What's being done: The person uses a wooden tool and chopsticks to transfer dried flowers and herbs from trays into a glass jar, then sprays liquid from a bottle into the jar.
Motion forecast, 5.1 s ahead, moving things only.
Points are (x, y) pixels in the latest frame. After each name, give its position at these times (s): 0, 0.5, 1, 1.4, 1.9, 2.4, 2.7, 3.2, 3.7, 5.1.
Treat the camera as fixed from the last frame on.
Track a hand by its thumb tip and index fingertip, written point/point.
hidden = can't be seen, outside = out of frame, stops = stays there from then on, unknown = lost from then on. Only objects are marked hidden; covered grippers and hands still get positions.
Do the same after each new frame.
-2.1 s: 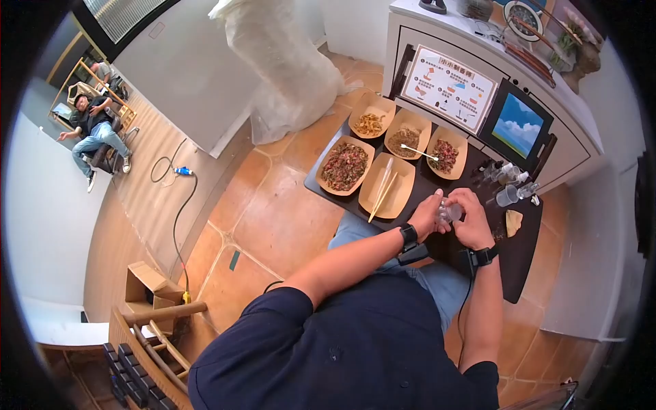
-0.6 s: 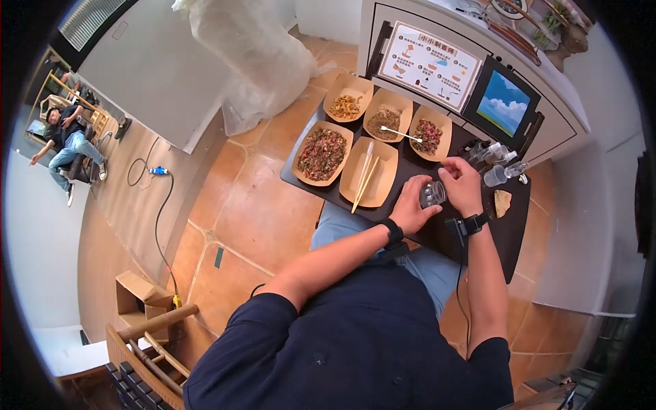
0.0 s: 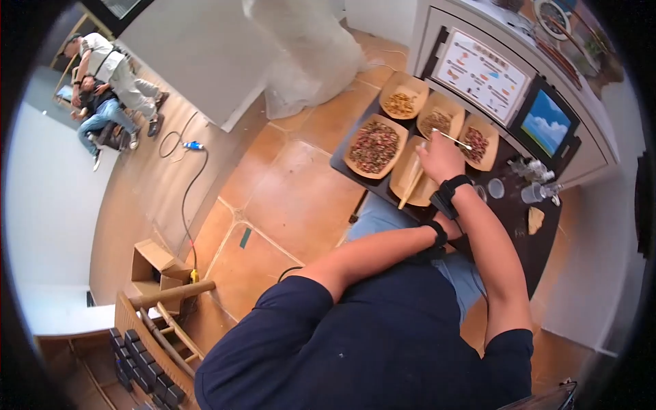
small clear jar: (479, 194) (478, 195) (477, 194) (472, 192) (470, 191) (470, 188) (467, 186) (469, 188) stops
clear plastic pipette: hidden hidden hidden (488, 156) (514, 180) (476, 163) (491, 164) (514, 182) (535, 207) (518, 194)
left hand: (474, 222)/(475, 208) (481, 218)/(476, 195) (474, 222)/(475, 204) (474, 203)/(468, 175) (474, 203)/(466, 175) (472, 203)/(465, 173) (470, 199)/(459, 170) (472, 202)/(463, 172) (473, 203)/(464, 174) (473, 205)/(468, 176)
right hand: (420, 148)/(434, 146) (420, 149)/(431, 141) (426, 143)/(436, 134) (505, 149)/(512, 140) (525, 183)/(526, 186) (496, 164)/(498, 164) (503, 165)/(505, 162) (508, 203)/(512, 207) (526, 217)/(530, 222) (540, 222)/(542, 219)

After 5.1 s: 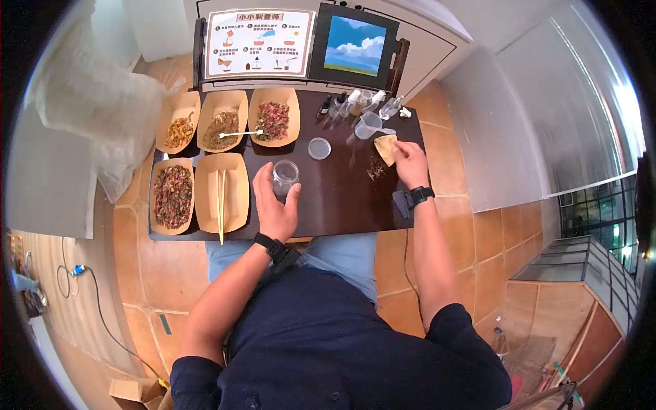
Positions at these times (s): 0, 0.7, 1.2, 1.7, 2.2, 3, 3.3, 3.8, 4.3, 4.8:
folded brown paper: (385, 149) (387, 148) (370, 162) (404, 217) (364, 161) (368, 171) (393, 164) (370, 164) (351, 163) (346, 164)
right hand: (394, 148)/(396, 142) (391, 149)/(387, 143) (373, 157)/(368, 154) (407, 213)/(404, 214) (367, 162)/(363, 158) (375, 178)/(369, 175) (401, 164)/(396, 162) (377, 160)/(374, 155) (355, 172)/(356, 161) (294, 146)/(293, 133)

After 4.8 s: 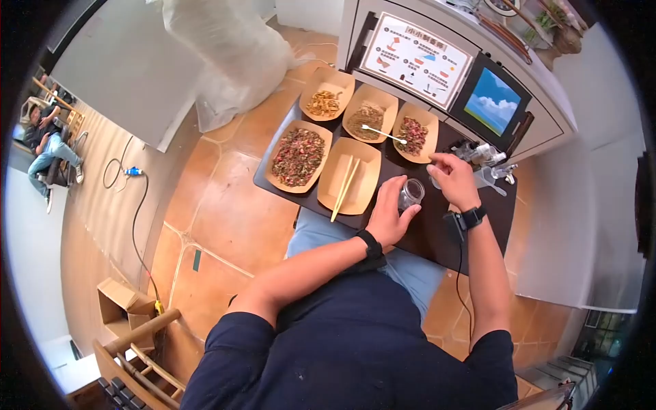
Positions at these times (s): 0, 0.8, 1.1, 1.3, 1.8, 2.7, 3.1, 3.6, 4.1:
bamboo tongs: (345, 188) (345, 188) (345, 188) (341, 198) (344, 202) (360, 83) (348, 87) (354, 82) (442, 138)
left hand: (416, 208)/(404, 176) (412, 209)/(401, 177) (412, 217)/(416, 199) (412, 213)/(410, 186) (408, 209)/(413, 199) (412, 206)/(402, 174) (413, 204)/(401, 173) (412, 202)/(399, 171) (408, 200)/(392, 167)
right hand: (430, 169)/(432, 157) (421, 149)/(422, 140) (365, 183)/(350, 175) (350, 182)/(343, 181) (349, 186)/(342, 183) (347, 88)/(351, 83) (334, 96)/(340, 90) (339, 89)/(343, 85) (427, 137)/(429, 128)

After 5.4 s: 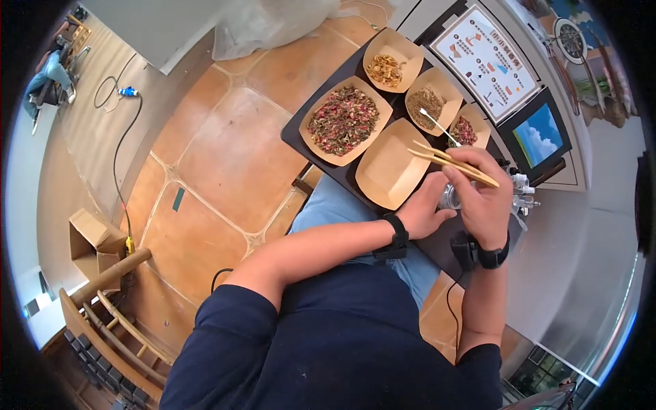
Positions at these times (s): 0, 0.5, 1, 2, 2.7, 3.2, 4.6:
bamboo tongs: (453, 164) (381, 131) (367, 127) (352, 144) (364, 134) (369, 127) (364, 132)
left hand: (450, 213)/(452, 176) (440, 221)/(452, 192) (441, 219)/(450, 188) (450, 213)/(453, 184) (452, 212)/(454, 184) (453, 209)/(454, 182) (449, 211)/(452, 190)
right hand: (453, 168)/(456, 153) (380, 139)/(376, 120) (365, 133)/(365, 117) (353, 151)/(348, 135) (365, 141)/(364, 123) (369, 135)/(368, 118) (367, 139)/(363, 125)

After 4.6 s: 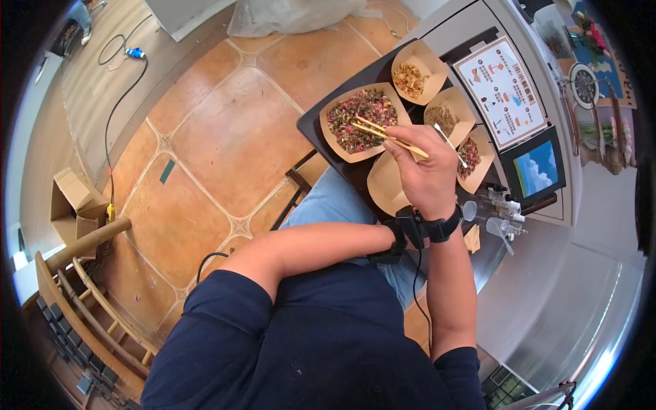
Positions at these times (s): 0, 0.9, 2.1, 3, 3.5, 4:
bamboo tongs: (391, 137) (393, 139) (396, 140) (421, 117) (420, 113) (429, 114)
left hand: (446, 225)/(452, 206) (439, 230)/(446, 216) (436, 236)/(442, 230) (452, 232)/(451, 220) (444, 233)/(448, 219) (449, 226)/(453, 214)
right hand: (392, 145)/(392, 131) (394, 146)/(395, 134) (396, 145)/(397, 134) (421, 118)/(423, 109) (420, 111)/(422, 105) (433, 113)/(436, 107)

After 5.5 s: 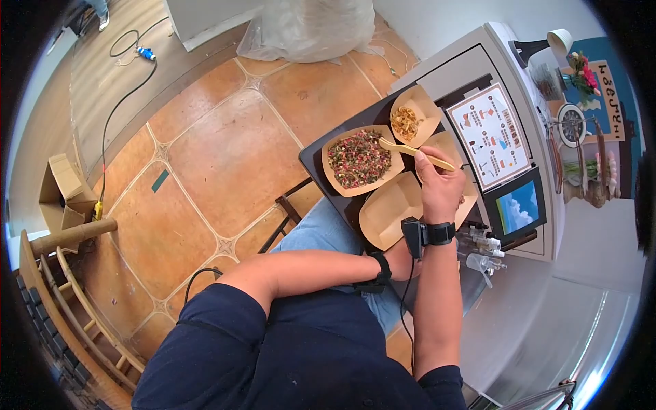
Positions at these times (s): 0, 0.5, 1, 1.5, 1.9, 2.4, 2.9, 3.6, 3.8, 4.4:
small clear jar: hidden hidden (433, 247) (433, 249) (434, 248) (432, 248) (431, 248) (440, 264) (439, 248) (364, 140)
bamboo tongs: (416, 155) (422, 161) (459, 222) (468, 281) (469, 283) (490, 239) (491, 215) (483, 245) (480, 241) (432, 221)
left hand: (433, 262)/(437, 251) (430, 262)/(439, 241) (431, 263)/(436, 227) (433, 263)/(438, 230) (431, 264)/(439, 230) (427, 262)/(439, 231) (425, 264)/(439, 232) (434, 284)/(451, 249) (437, 270)/(446, 222) (375, 161)/(363, 117)
right hand: (419, 154)/(422, 148) (427, 160)/(429, 155) (466, 229)/(471, 223) (471, 288)/(475, 285) (468, 291)/(474, 286) (499, 248)/(499, 242) (497, 221)/(498, 217) (482, 246)/(491, 243) (477, 242)/(484, 240) (424, 222)/(432, 215)

